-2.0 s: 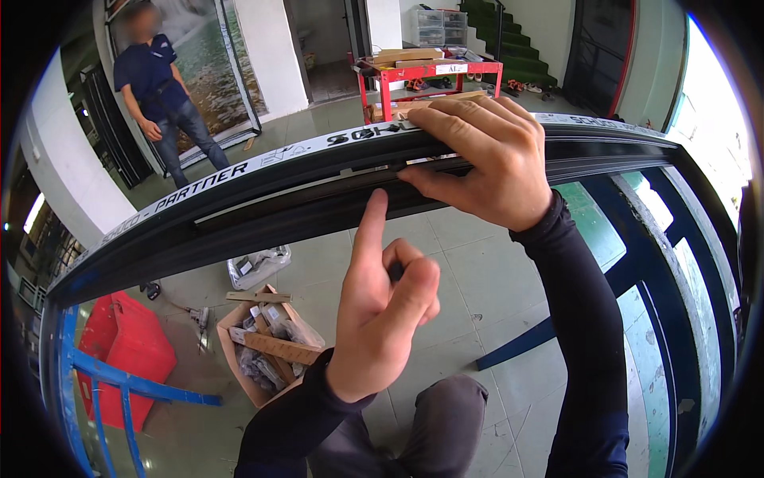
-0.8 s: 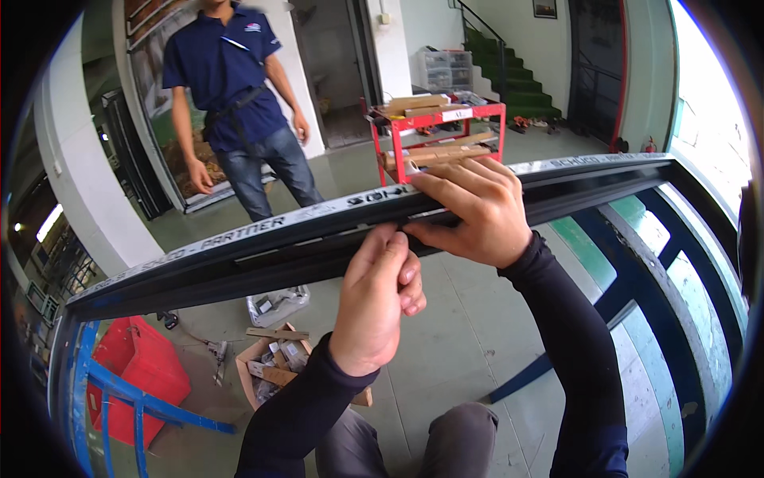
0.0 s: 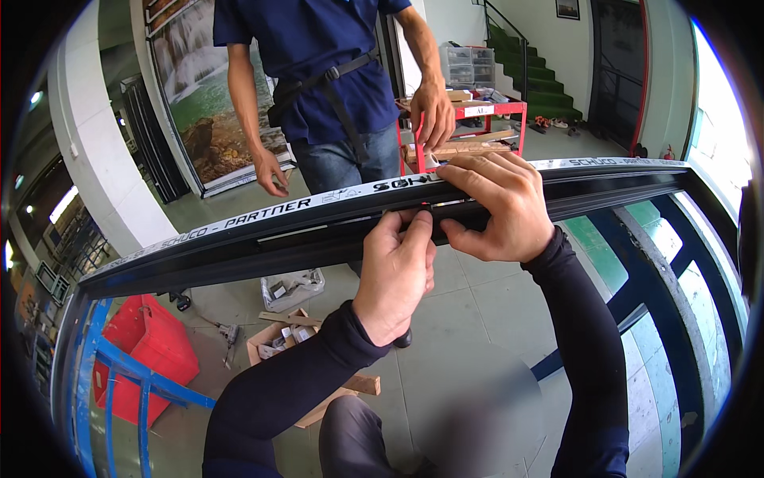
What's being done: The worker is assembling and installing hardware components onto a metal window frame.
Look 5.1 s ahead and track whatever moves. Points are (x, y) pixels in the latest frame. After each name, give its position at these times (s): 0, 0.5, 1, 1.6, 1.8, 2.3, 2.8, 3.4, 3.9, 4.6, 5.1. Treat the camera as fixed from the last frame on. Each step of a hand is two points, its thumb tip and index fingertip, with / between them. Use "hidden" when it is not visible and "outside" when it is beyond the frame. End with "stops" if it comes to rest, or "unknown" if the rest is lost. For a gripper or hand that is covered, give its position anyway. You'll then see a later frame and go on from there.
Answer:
small black hardware clip: (423, 208) (428, 213) (385, 219) (384, 212) (385, 213) (393, 223) (398, 217) (399, 217) (396, 217) hidden hidden
left hand: (428, 213)/(432, 221) (427, 215)/(434, 223) (382, 223)/(392, 220) (388, 220)/(397, 227) (385, 218)/(394, 228) (355, 243)/(369, 238) (297, 177)/(258, 217) (302, 186)/(260, 218) (303, 186)/(265, 216) stops
right hand: (456, 220)/(449, 170) (462, 219)/(450, 172) (463, 218)/(451, 169) (454, 212)/(448, 169) (419, 226)/(413, 188) (404, 229)/(400, 217) (413, 222)/(407, 216) (413, 221)/(408, 216) (412, 224)/(408, 217) (408, 202)/(405, 175) (433, 185)/(421, 168)

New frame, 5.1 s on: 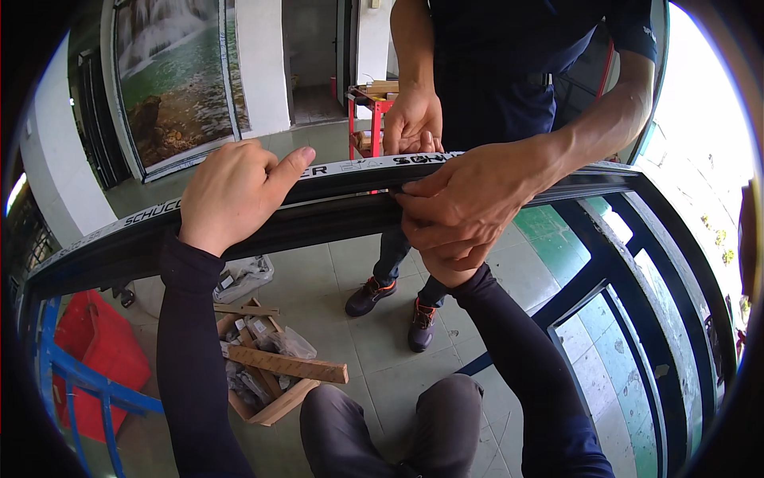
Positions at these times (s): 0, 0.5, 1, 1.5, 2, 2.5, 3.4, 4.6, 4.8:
left hand: (294, 165)/(248, 197) (302, 161)/(246, 197) (299, 158)/(247, 192) (295, 159)/(249, 183) (310, 162)/(253, 196) (307, 169)/(270, 214) (299, 194)/(268, 224) (297, 156)/(249, 185) (290, 152)/(247, 178)
right hand: (411, 171)/(403, 154) (529, 157)/(536, 146) (516, 130)/(521, 151) (523, 129)/(524, 146) (528, 132)/(528, 148) (542, 126)/(540, 132) (553, 125)/(543, 119) (529, 134)/(526, 141) (529, 132)/(524, 133)

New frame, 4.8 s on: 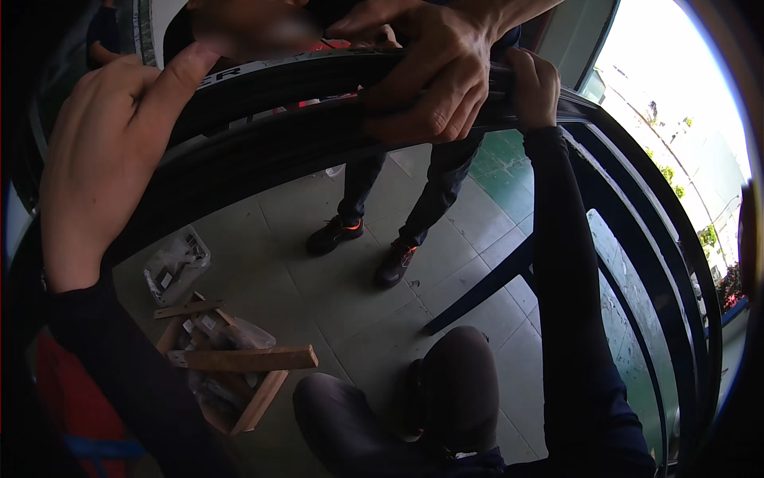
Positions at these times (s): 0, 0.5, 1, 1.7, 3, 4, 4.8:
left hand: (199, 62)/(140, 122) (182, 63)/(147, 98) (147, 60)/(134, 75) (184, 61)/(116, 128) (210, 62)/(145, 133) (209, 61)/(139, 135) (214, 63)/(142, 138)
right hand: (515, 50)/(504, 54) (519, 65)/(521, 58) (340, 284)/(341, 280) (316, 297)/(318, 295) (265, 246)/(343, 122) (334, 332)/(331, 316) (335, 338)/(333, 326)

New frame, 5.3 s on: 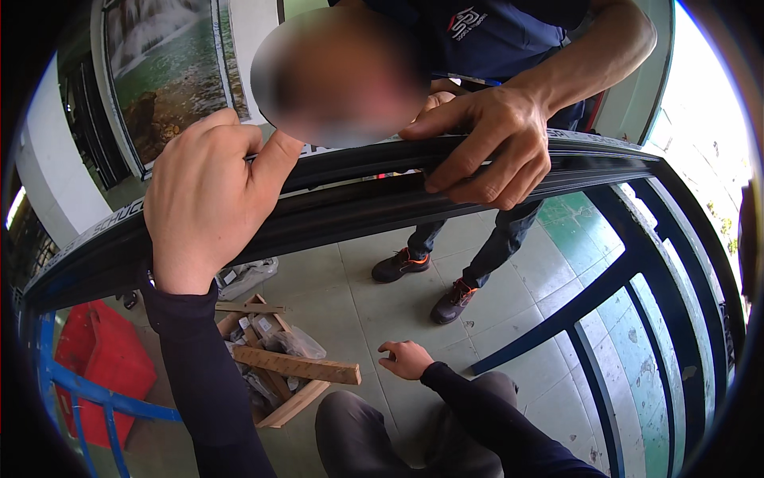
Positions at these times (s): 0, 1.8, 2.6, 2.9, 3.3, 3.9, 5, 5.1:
small black hardware clip: hidden hidden (326, 377) (336, 375) (341, 365) hidden hidden hidden
left hand: (307, 125)/(241, 172) (93, 309)/(138, 311) (313, 374)/(321, 362) (329, 374)/(331, 353) (337, 365)/(336, 344) (382, 357)/(388, 357) (321, 432)/(336, 425) (316, 418)/(330, 412)
right hand: (382, 362)/(382, 352) (382, 364)/(382, 354) (374, 370)/(373, 360) (377, 366)/(376, 355) (384, 345)/(384, 328) (388, 343)/(390, 336) (316, 296)/(309, 282) (313, 289)/(305, 273)

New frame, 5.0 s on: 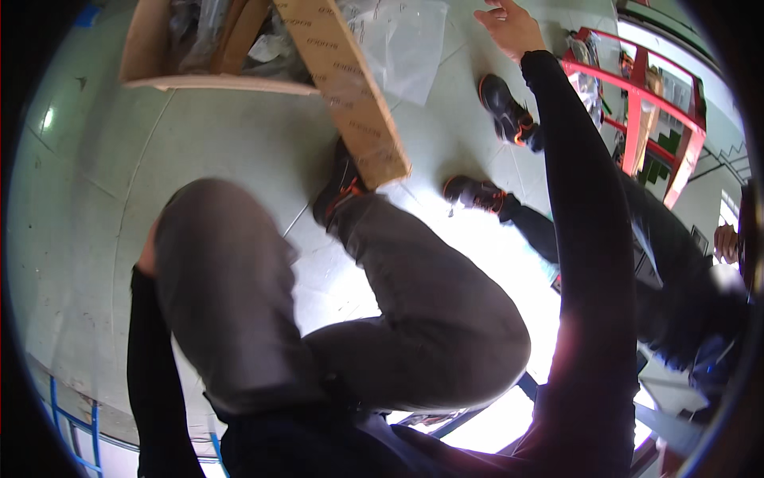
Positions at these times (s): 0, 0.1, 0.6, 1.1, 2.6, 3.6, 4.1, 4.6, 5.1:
clear plastic parts tray: hidden hidden outside outside (472, 18) stops
left hand: (229, 153)/(255, 155) (243, 120)/(268, 125) outside outside (171, 83)/(200, 92) (118, 144)/(147, 143) (116, 189)/(142, 202) (369, 216)/(398, 211) (372, 196)/(385, 177)
right hand: (478, 14)/outside (471, 0)/outside outside (432, 23)/(437, 11) (512, 86)/(507, 85) (521, 84)/(512, 82) (482, 139)/(473, 138) (613, 177)/(620, 194) (487, 270)/(510, 224)

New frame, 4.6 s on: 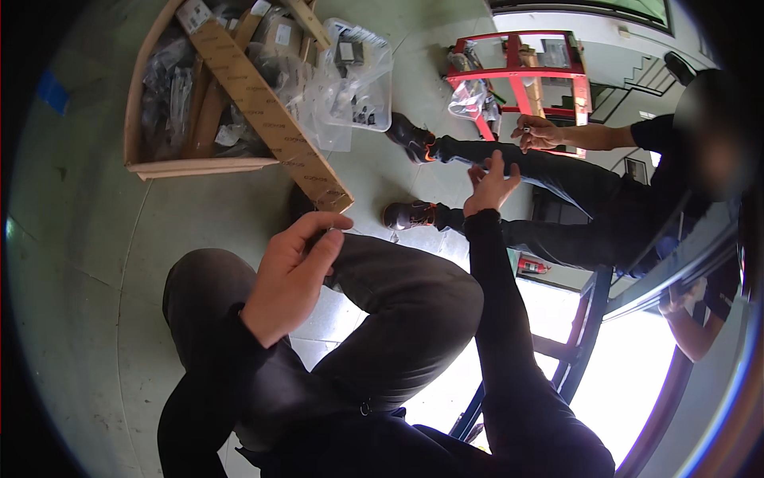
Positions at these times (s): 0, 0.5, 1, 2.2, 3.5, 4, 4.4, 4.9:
small black hardware clip: hidden (341, 229) hidden (469, 265) hidden hidden hidden hidden
left hand: (327, 228)/(342, 223) (323, 229)/(326, 216) (449, 274)/(447, 283) (471, 264)/(465, 256) (716, 206)/(713, 191) (722, 214)/(723, 194) (731, 210)/(729, 187) unknown
right hand: (491, 153)/(508, 163) (408, 239)/(410, 208) (454, 307)/(456, 285) (467, 275)/(469, 269) (430, 286)/(427, 274) (418, 367)/(418, 339) (470, 437)/(470, 413) (456, 423)/(450, 417)

